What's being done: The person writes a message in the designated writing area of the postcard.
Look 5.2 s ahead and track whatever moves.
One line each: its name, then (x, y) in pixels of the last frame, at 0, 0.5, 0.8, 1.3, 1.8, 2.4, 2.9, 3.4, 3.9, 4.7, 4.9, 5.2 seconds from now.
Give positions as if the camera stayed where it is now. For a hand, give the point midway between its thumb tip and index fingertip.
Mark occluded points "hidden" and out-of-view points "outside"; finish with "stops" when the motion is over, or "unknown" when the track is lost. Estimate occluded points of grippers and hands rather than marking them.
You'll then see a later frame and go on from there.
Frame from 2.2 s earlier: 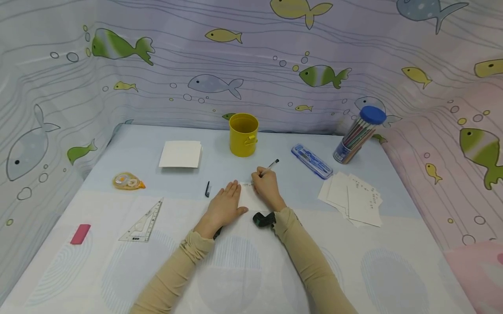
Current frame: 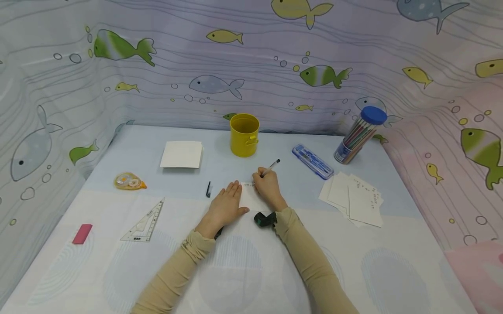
clear pen with black grip: (269, 169) (268, 170) (268, 169) (273, 170) (271, 169) (277, 170) (282, 171) (279, 171) stops

